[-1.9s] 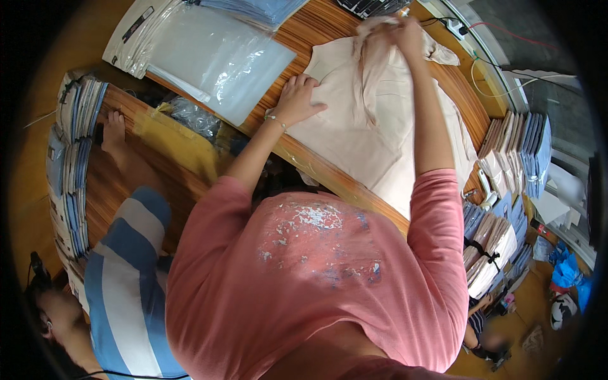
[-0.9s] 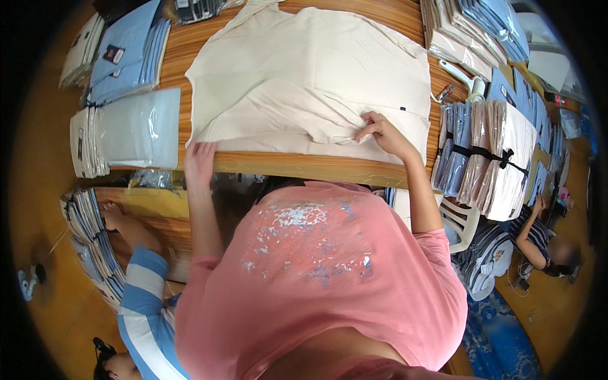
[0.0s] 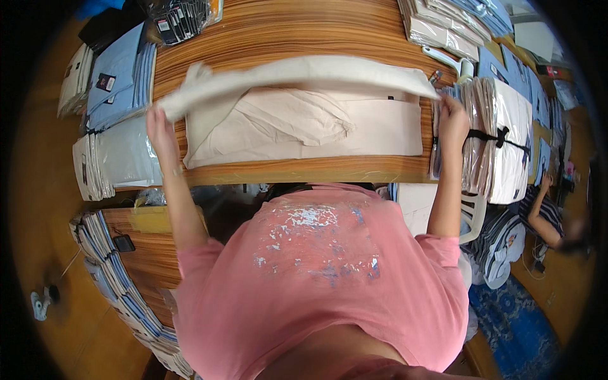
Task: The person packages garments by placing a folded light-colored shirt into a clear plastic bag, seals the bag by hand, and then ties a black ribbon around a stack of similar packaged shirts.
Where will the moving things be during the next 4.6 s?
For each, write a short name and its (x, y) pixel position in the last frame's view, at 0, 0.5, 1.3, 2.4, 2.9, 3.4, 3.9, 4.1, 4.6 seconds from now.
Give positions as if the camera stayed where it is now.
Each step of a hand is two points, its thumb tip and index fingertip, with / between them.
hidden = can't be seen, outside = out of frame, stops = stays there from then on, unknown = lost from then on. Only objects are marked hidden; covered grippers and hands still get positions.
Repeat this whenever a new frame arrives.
cream long-sleeved shirt: (304, 104) (298, 118) (302, 119) (261, 124) (249, 139) (277, 130) (305, 125) (302, 124) (300, 124)
left hand: (163, 105)/(167, 99) (193, 148)/(197, 149) (279, 150)/(278, 131) (258, 156)/(255, 137) (242, 130)/(238, 134) (211, 116)/(207, 107) (310, 140)/(314, 111) (337, 139)/(341, 118) (189, 103)/(190, 94)
right hand: (446, 102)/(441, 95) (420, 152)/(418, 141) (407, 120)/(411, 104) (192, 93)/(180, 94) (212, 231)/(204, 223) (375, 105)/(375, 97) (409, 125)/(423, 118) (402, 130)/(412, 120) (409, 129)/(409, 121)

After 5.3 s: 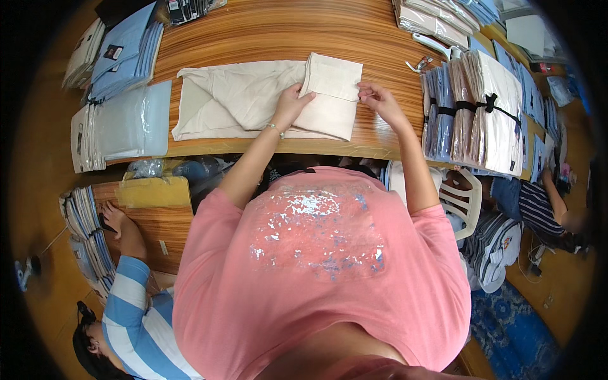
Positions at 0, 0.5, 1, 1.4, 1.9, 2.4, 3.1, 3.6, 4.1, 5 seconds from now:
cream long-sleeved shirt: (275, 98) (276, 101) (274, 101) (261, 103) (272, 97) stops
left hand: (313, 92)/(309, 91) (322, 100)/(319, 82) (325, 99)/(313, 78) (332, 131)/(321, 111) (214, 93)/(204, 93) (221, 105)/(201, 102) (224, 114)/(217, 107) (234, 108)/(229, 106) (228, 102)/(227, 98) (207, 103)/(206, 107)
right hand: (360, 98)/(355, 85) (356, 102)/(353, 95) (353, 107)/(354, 105) (354, 70)/(347, 68) (278, 41)/(279, 31) (230, 278)/(199, 264) (257, 37)/(259, 35) (270, 56)/(273, 59) (267, 54)/(267, 53) (269, 54)/(265, 43)

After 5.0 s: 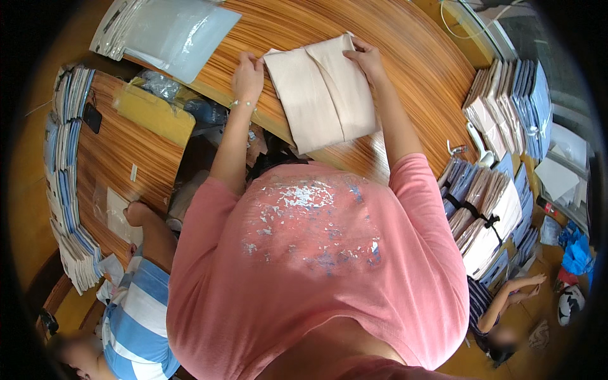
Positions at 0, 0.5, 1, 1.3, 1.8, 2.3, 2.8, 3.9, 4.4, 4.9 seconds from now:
cream long-sleeved shirt: (321, 95) (312, 91) (313, 89) (317, 89) (391, 79) (348, 124) (346, 123) (350, 126) (351, 125) (346, 131)
small thread snips: (458, 149) (458, 149) (458, 149) (458, 149) (458, 149) (458, 149) (458, 149) (458, 149) (437, 123) (394, 139)
left hand: (259, 60)/(255, 62) (342, 148)/(345, 140) (306, 151)/(308, 148) (276, 61)/(275, 63) (320, 63)/(336, 46) (298, 119)/(296, 118) (292, 144)/(293, 139) (351, 64)/(359, 67) (330, 164)/(328, 155) (323, 167)/(320, 163)
right hand: (344, 53)/(346, 40) (338, 52)/(341, 38) (339, 52)/(344, 38) (343, 49)/(353, 45) (437, 126)/(442, 114) (369, 180)/(372, 174) (355, 184)/(355, 182) (369, 135)/(374, 122) (419, 127)/(438, 127) (392, 150)/(398, 142)

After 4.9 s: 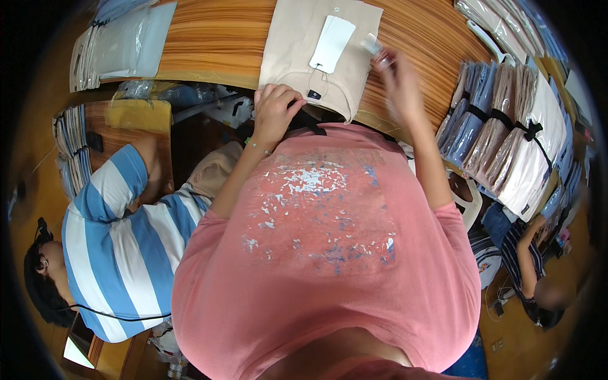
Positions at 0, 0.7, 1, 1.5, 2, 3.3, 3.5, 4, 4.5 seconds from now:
small thread snips: (376, 49) (321, 110) (320, 108) (319, 107) (402, 79) (442, 64) (442, 64) (437, 59) (384, 112)
left hand: (304, 103)/(299, 100) (304, 108)/(302, 106) (304, 110)/(301, 110) (302, 111)/(300, 110) (268, 93)/(262, 97) (347, 105)/(348, 102) (356, 117)/(355, 113) (359, 116)/(356, 111) (363, 101)/(354, 101)
right hand: (380, 64)/(384, 53) (322, 118)/(331, 107) (323, 116)/(332, 106) (321, 115)/(328, 104) (395, 81)/(403, 80) (361, 125)/(366, 118) (361, 122)/(368, 115) (420, 65)/(442, 59) (388, 111)/(386, 110)

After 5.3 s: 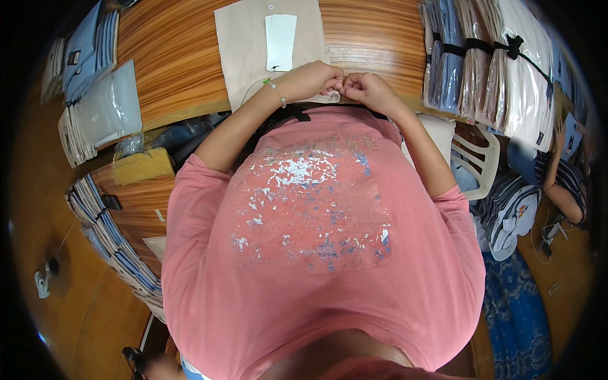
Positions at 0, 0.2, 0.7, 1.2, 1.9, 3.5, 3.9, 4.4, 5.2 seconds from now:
cream long-sleeved shirt: (272, 53) (272, 52) (271, 54) (259, 56) (263, 56) (286, 55) stops
small thread snips: (344, 86) (343, 87) (350, 93) (343, 93) (333, 88) (405, 6) stops
left hand: (339, 82)/(332, 87) (342, 83)/(335, 88) (325, 106)/(326, 99) (322, 88)/(318, 87) (327, 85)/(320, 86) (255, 104)/(254, 94) (256, 104)/(252, 93) (249, 85)/(248, 79) (310, 54)/(299, 33)
right hand: (343, 92)/(349, 94) (343, 92)/(350, 93) (341, 107)/(342, 105) (338, 95)/(345, 93) (334, 95)/(340, 92) (337, 90)/(340, 85) (336, 91)/(339, 78) (385, 26)/(399, 12) (315, 53)/(308, 41)

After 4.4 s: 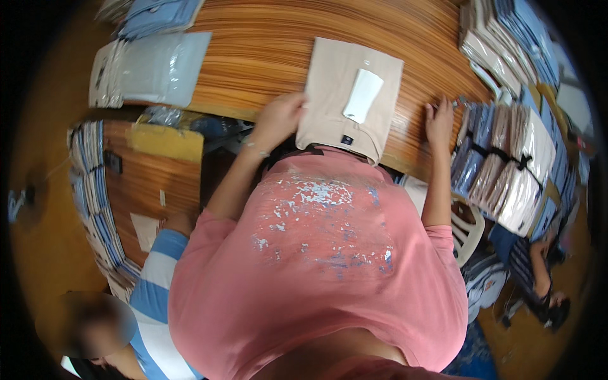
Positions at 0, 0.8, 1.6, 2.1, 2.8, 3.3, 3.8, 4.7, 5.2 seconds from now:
clear plastic bag: (161, 69) (161, 69) (147, 78) (151, 77) (150, 73) (136, 79) (136, 74) (126, 64) (158, 55)
left hand: (308, 113)/(309, 106) (368, 108)/(366, 86) (186, 67)/(178, 60) (182, 65)/(173, 57) (175, 60)/(174, 60) (176, 66)/(168, 61) (177, 67)/(166, 58) (222, 44)/(205, 33) (188, 57)/(190, 66)
right hand: (431, 104)/(445, 96) (373, 108)/(369, 95) (464, 84)/(480, 62) unknown

